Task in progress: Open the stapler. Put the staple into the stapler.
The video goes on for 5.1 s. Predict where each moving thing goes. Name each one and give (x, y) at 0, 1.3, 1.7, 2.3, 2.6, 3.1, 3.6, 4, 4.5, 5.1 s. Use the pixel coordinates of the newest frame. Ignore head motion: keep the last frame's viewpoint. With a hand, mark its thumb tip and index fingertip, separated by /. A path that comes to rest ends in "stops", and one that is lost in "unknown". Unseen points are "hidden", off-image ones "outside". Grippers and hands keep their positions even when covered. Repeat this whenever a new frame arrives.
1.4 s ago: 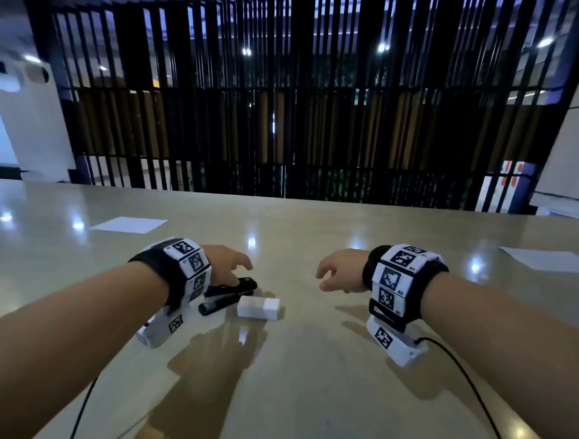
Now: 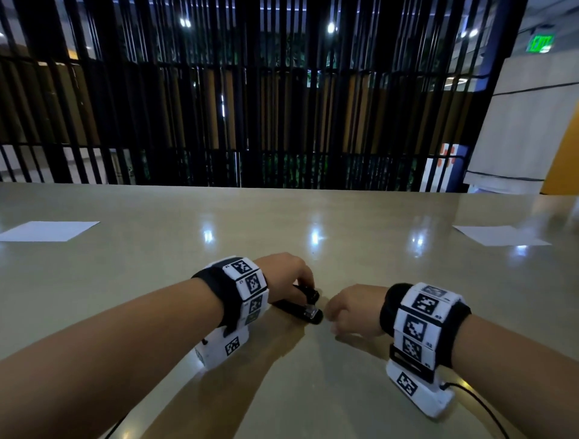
black stapler: (297, 303) (306, 340) (300, 351) (296, 354) stops
small white staple box: (226, 327) (226, 327) (226, 327) (226, 327) (226, 327) (273, 306) (313, 313) (318, 314) stops
left hand: (307, 299)/(312, 289) (284, 294)/(289, 280) (223, 339)/(227, 326) (221, 336)/(221, 338) (190, 341)/(207, 305) (256, 305)/(254, 287) (311, 305)/(318, 284) (316, 312)/(311, 292) (316, 310)/(304, 295) (317, 314)/(303, 298)
right hand: (330, 327)/(326, 320) (371, 369)/(352, 354) (378, 375)/(377, 371) (376, 372)/(354, 354) (370, 360)/(358, 358) (370, 327)/(384, 337) (316, 293)/(308, 287) (313, 297)/(313, 286) (314, 289)/(315, 291) (315, 277)/(312, 282)

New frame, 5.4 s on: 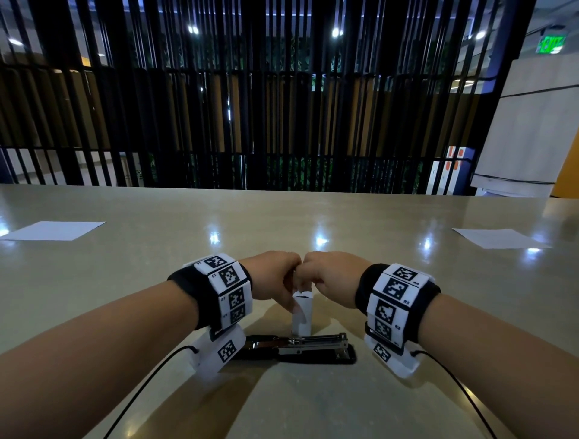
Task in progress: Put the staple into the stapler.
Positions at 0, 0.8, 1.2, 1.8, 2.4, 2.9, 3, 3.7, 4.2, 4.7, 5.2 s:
left hand: (304, 310)/(300, 282) (308, 313)/(304, 271) (304, 306)/(310, 283) (305, 306)/(300, 286) (303, 306)/(296, 286) (301, 307)/(297, 285) (300, 307)/(296, 287) (304, 307)/(302, 285) (302, 303)/(300, 279) (302, 304)/(296, 286) (303, 304)/(302, 290)
right hand: (315, 278)/(298, 288) (305, 292)/(305, 285) (308, 292)/(309, 291) (305, 294)/(301, 291) (311, 289)/(307, 298) (299, 286)/(293, 289) (300, 287)/(292, 288) (302, 289)/(305, 288) (303, 270)/(311, 268) (334, 280)/(317, 292) (306, 288)/(310, 286)

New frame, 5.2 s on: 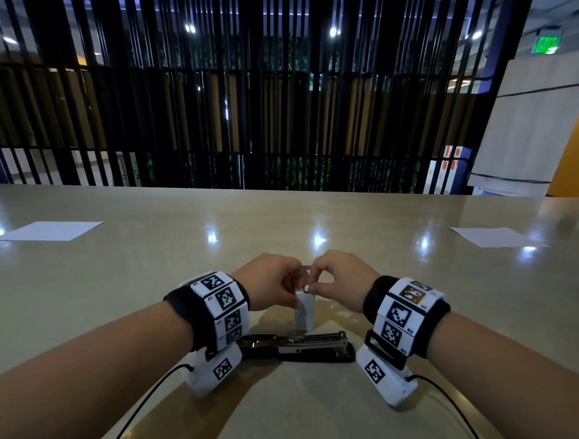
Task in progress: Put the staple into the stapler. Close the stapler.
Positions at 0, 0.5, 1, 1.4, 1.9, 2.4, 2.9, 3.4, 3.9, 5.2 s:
strip of metal staples: hidden hidden hidden hidden hidden hidden (334, 301) (321, 337) (314, 346) (323, 348)
left hand: (302, 303)/(301, 288) (304, 302)/(293, 284) (302, 304)/(299, 280) (302, 304)/(299, 283) (304, 303)/(301, 283) (305, 300)/(303, 282) (285, 308)/(277, 292) (262, 364)/(267, 349) (260, 368)/(268, 350) (219, 363)/(226, 345)
right hand: (305, 287)/(309, 285) (303, 277)/(307, 281) (300, 287)/(303, 289) (301, 285)/(302, 287) (320, 289)/(303, 283) (328, 278)/(319, 276) (342, 302)/(312, 292) (329, 329)/(305, 325) (321, 341)/(303, 334) (339, 354)/(326, 337)

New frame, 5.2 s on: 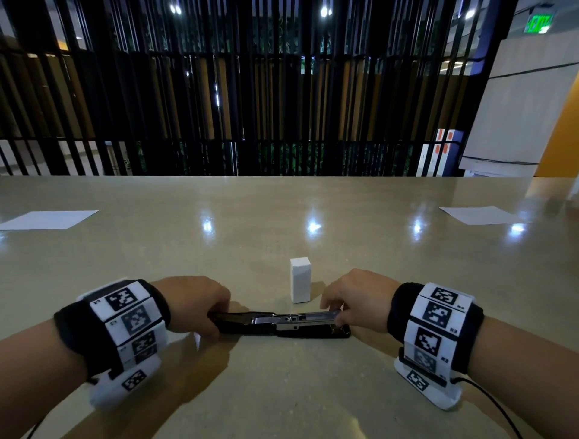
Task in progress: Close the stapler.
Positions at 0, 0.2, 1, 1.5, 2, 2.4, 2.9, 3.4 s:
black stapler: (280, 325) (283, 323) (311, 321) (310, 325) (309, 324) (306, 324) (294, 317) (251, 299)
small white staple box: (300, 280) (300, 280) (300, 280) (300, 280) (300, 280) (300, 280) (264, 278) (211, 281)
left hand: (222, 333)/(227, 318) (235, 300)/(239, 288) (319, 317)/(326, 301) (300, 321)/(325, 307) (299, 320)/(322, 305) (285, 274)/(330, 270) (262, 267)/(266, 261) (224, 308)/(208, 275)
right hand: (333, 320)/(321, 307) (330, 323)/(321, 312) (345, 333)/(346, 326) (357, 353)/(358, 341) (359, 357)/(359, 341) (340, 327)/(330, 288) (310, 313)/(287, 298) (248, 301)/(255, 296)

